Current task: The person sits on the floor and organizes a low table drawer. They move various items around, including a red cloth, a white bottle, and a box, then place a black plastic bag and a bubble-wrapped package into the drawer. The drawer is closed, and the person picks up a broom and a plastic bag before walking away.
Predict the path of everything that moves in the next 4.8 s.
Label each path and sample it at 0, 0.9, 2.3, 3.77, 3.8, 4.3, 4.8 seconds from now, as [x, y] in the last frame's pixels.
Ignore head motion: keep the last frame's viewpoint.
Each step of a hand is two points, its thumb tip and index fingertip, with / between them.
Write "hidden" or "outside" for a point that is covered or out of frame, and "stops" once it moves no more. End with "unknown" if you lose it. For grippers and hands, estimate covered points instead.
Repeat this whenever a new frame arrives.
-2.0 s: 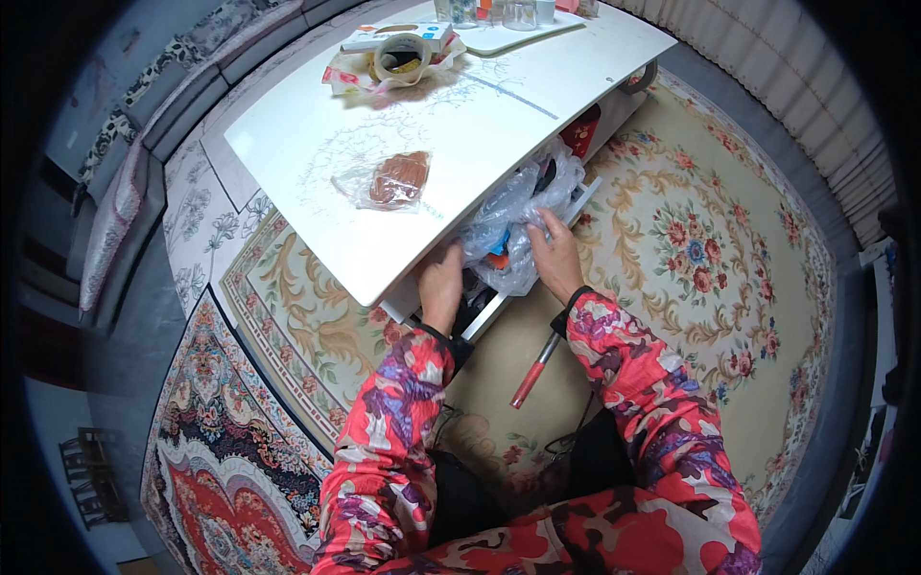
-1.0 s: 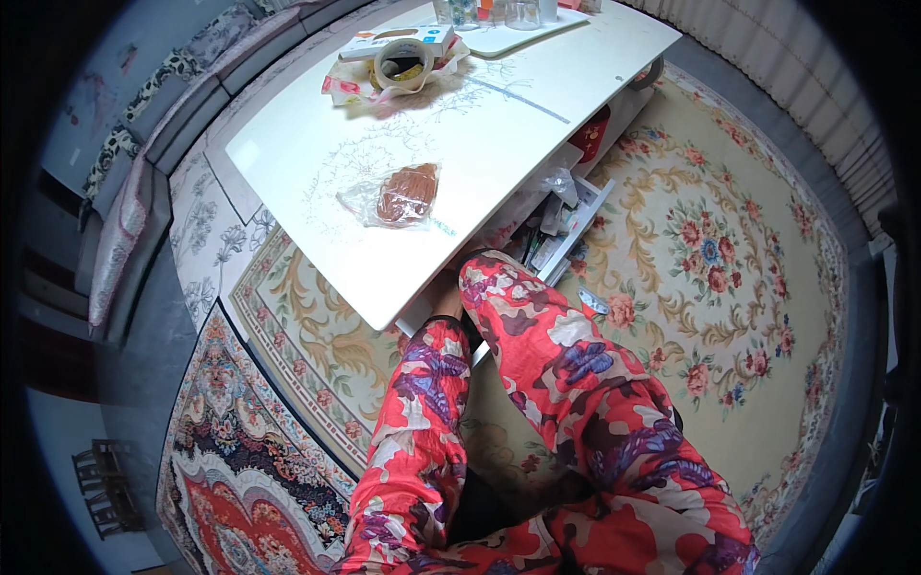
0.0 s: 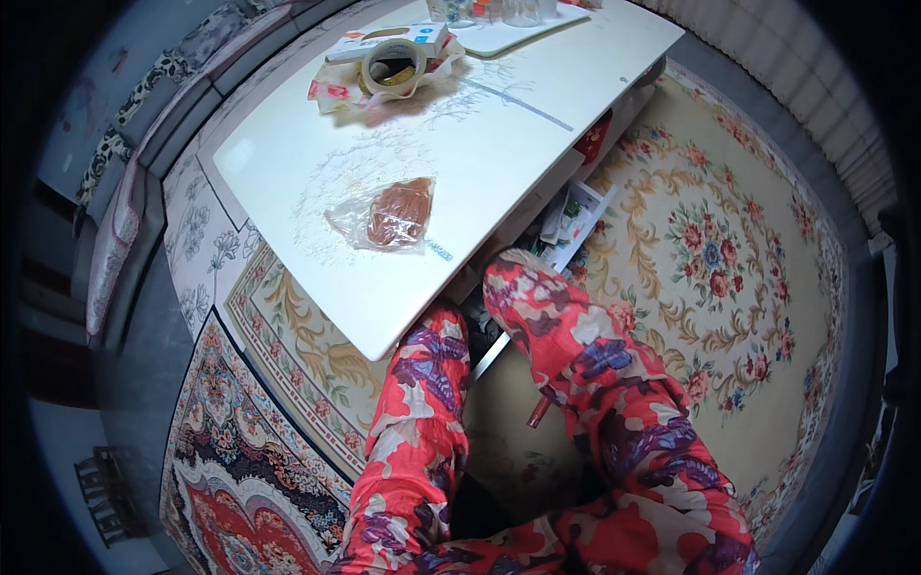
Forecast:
red-handled metal scraper: [541, 410] [541, 410] [562, 369] [561, 323] [567, 322] [564, 227] [578, 106]
black plastic bag: hidden hidden outside [310, 428] [309, 419] [466, 409] [466, 474]
left hand: [472, 248]/[451, 237] [461, 262]/[445, 247] [382, 554]/[373, 570] [280, 430]/[276, 422] [277, 420]/[273, 409] [443, 390]/[442, 389] [416, 486]/[434, 490]
right hand: [451, 238]/[456, 218] [601, 271]/[592, 258] [554, 352]/[555, 356] [531, 288]/[536, 290] [533, 280]/[537, 282] [568, 278]/[580, 270] [594, 307]/[604, 295]

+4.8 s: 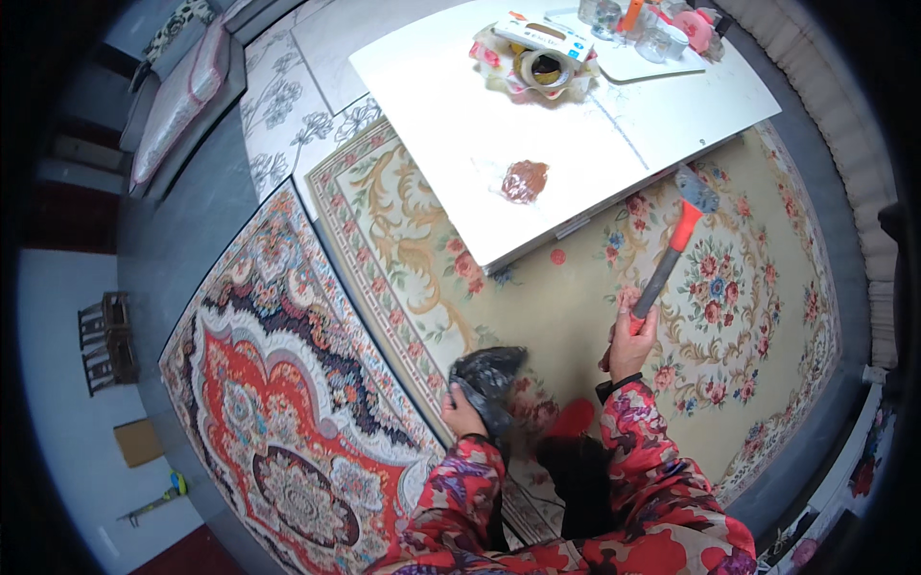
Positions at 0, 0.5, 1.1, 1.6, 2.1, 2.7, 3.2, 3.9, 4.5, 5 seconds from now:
red-handled metal scraper: [662, 273] [655, 296] [582, 192] [109, 316] [149, 534] outside outside outside outside outside
black plastic bag: [488, 385] [321, 457] [339, 513] [407, 567] outside outside outside outside outside outside
left hand: [450, 384]/[460, 390] [293, 465]/[287, 469] [325, 523]/[323, 532] outside outside outside unknown
right hand: [622, 309]/[631, 305] [609, 360]/[619, 355] [600, 310]/[622, 278] [216, 314]/[216, 289] [174, 522]/[167, 512] outside outside outside outside outside

